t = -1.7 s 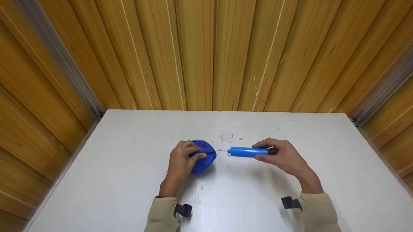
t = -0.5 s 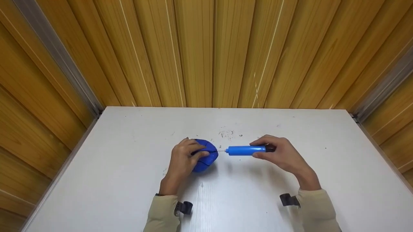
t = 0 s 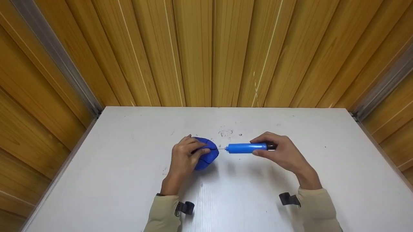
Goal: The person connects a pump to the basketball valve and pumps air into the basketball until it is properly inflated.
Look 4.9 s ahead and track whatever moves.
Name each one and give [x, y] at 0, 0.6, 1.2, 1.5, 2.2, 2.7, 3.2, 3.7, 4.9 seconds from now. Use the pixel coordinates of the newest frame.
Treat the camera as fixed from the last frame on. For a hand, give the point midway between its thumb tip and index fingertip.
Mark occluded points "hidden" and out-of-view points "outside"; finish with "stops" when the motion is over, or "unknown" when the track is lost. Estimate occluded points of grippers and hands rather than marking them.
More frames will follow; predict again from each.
small blue basketball: [201, 153] [201, 154] [202, 155] [204, 156] [207, 158] stops
left hand: [212, 150] [212, 148] [212, 147] [214, 149] [219, 154] stops

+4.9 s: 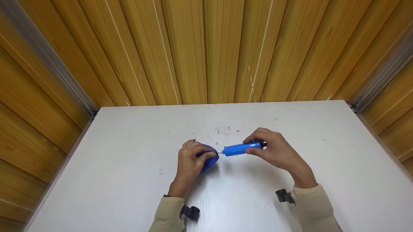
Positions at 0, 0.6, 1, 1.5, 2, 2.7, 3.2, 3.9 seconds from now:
blue hand pump with black plunger: [244, 148] [243, 147] [242, 146] [242, 146] [241, 147] [238, 148] [236, 148] [235, 149]
right hand: [248, 150] [247, 148] [246, 147] [247, 148] [245, 148] [242, 149] [241, 150] [239, 150]

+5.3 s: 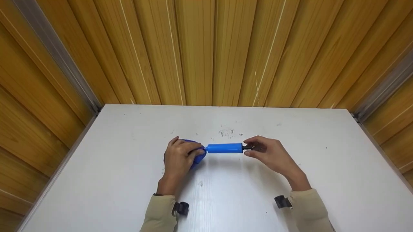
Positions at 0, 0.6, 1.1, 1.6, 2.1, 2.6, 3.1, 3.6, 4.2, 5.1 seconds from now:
small blue basketball: [190, 154] [185, 158] [174, 157] stops
blue hand pump with black plunger: [227, 148] [226, 151] [225, 152] [224, 153] [224, 153] [218, 151] [215, 150] stops
left hand: [206, 150] [211, 148] [230, 154] [237, 153] [237, 155] [229, 153] stops
right hand: [248, 151] [245, 152] [244, 152] [242, 152] [244, 153] [257, 147] [266, 143] [259, 145] [239, 151] [261, 142]

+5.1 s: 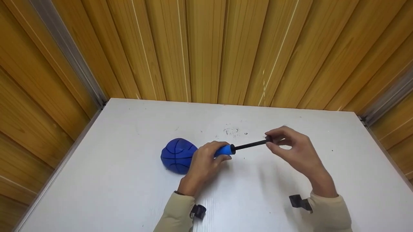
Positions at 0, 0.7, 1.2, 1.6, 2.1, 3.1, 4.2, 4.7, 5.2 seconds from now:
right hand: [268, 144] [258, 146] [239, 148] [245, 150] [272, 142] [242, 151] [265, 146] [240, 150] [247, 151]

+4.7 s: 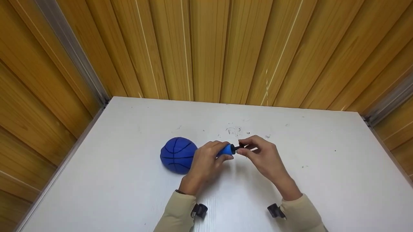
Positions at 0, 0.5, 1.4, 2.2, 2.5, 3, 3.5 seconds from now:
right hand: [242, 149] [249, 151] [277, 142] [244, 151] [243, 151] [243, 151] [254, 150]

